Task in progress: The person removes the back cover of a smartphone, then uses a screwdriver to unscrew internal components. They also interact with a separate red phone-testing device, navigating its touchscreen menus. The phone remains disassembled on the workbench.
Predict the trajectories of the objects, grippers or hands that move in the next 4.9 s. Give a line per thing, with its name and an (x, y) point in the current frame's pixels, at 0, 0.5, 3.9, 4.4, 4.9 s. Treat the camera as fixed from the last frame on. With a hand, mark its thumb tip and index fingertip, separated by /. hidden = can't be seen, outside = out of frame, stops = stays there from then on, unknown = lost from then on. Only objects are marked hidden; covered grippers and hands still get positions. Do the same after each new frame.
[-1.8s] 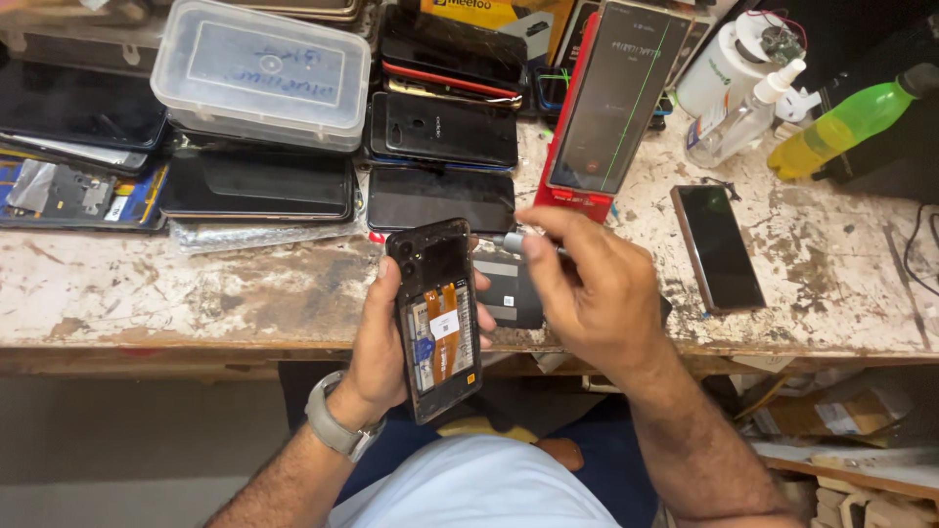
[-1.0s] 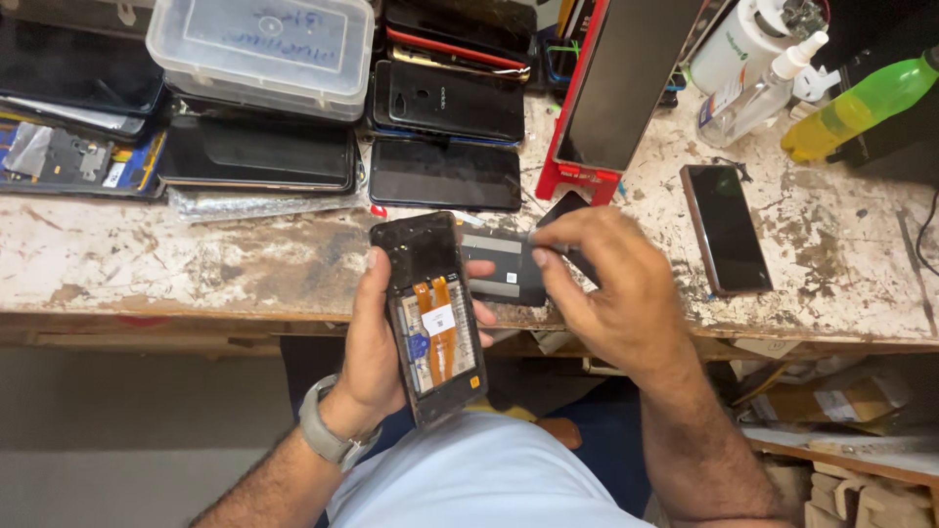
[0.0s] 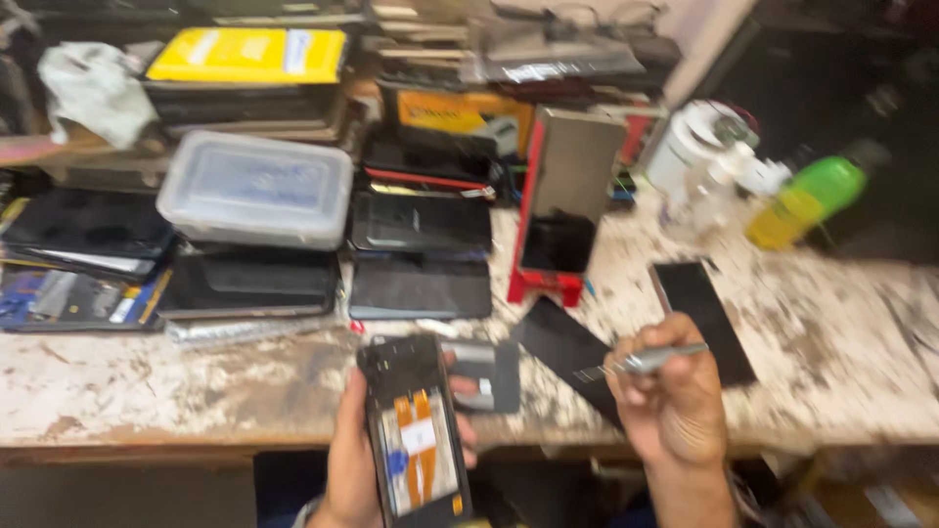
black smartphone with exposed battery: (415, 434) (360, 246) outside outside outside
silver precision screwdriver: (648, 359) outside hidden outside outside
left hand: (348, 367)/(445, 356) (284, 220)/(393, 202) outside outside outside
right hand: (675, 352)/(653, 342) outside unknown

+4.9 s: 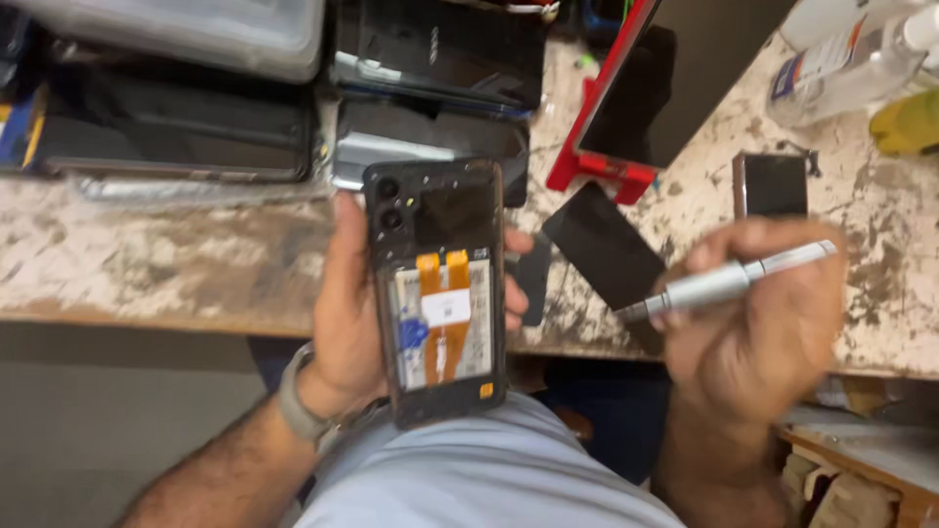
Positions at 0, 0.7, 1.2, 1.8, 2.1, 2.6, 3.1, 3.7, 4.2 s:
black smartphone with exposed battery: (439, 295) (453, 342) (463, 338) (469, 335) (463, 333) (462, 337) (465, 335) (462, 351) (469, 344)
silver precision screwdriver: (722, 285) (514, 326) (529, 327) (528, 324) (527, 320) (532, 322) (537, 324) (538, 304) (525, 342)
left hand: (333, 219)/(485, 214) (405, 270)/(470, 236) (417, 269)/(478, 230) (427, 268)/(485, 228) (422, 269)/(480, 227) (424, 273)/(482, 231) (429, 262)/(508, 291) (415, 281)/(495, 285) (426, 269)/(512, 280)
right hand: (780, 279)/(735, 253) (516, 335)/(530, 327) (518, 329)/(536, 312) (526, 323)/(531, 300) (533, 326)/(535, 300) (526, 328)/(551, 283) (534, 328)/(550, 298) (537, 304)/(539, 289) (524, 350)/(533, 338)

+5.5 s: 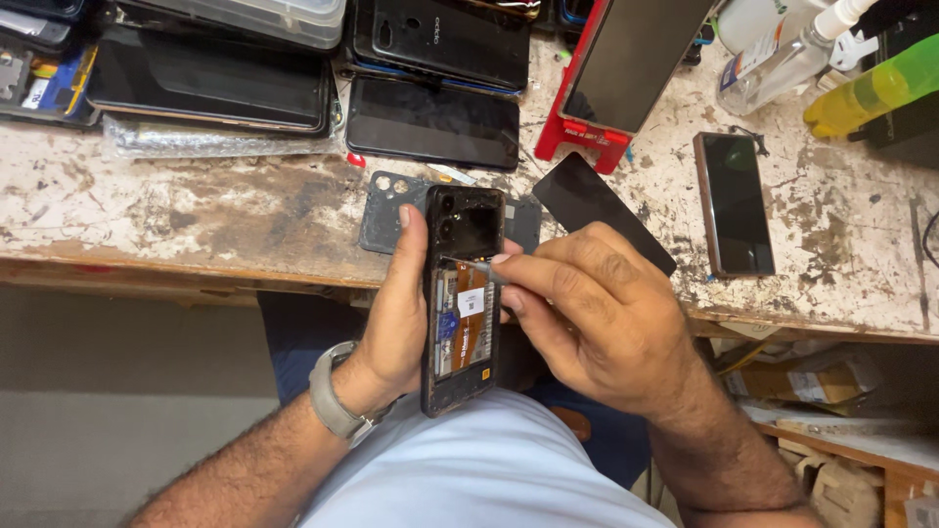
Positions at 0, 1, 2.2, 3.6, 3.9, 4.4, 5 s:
silver precision screwdriver: (497, 273) (525, 265) (530, 255) (504, 275) (516, 278) (486, 268) (520, 261)
left hand: (400, 211)/(506, 247) (408, 212)/(504, 238) (405, 196)/(512, 236) (396, 224)/(494, 251) (399, 229)/(495, 267) (393, 221)/(493, 247) (401, 215)/(496, 246)
right hand: (504, 290)/(504, 261) (513, 273)/(516, 240) (507, 277)/(527, 231) (485, 292)/(500, 259) (494, 298)/(512, 256) (491, 296)/(480, 265) (505, 272)/(512, 233)

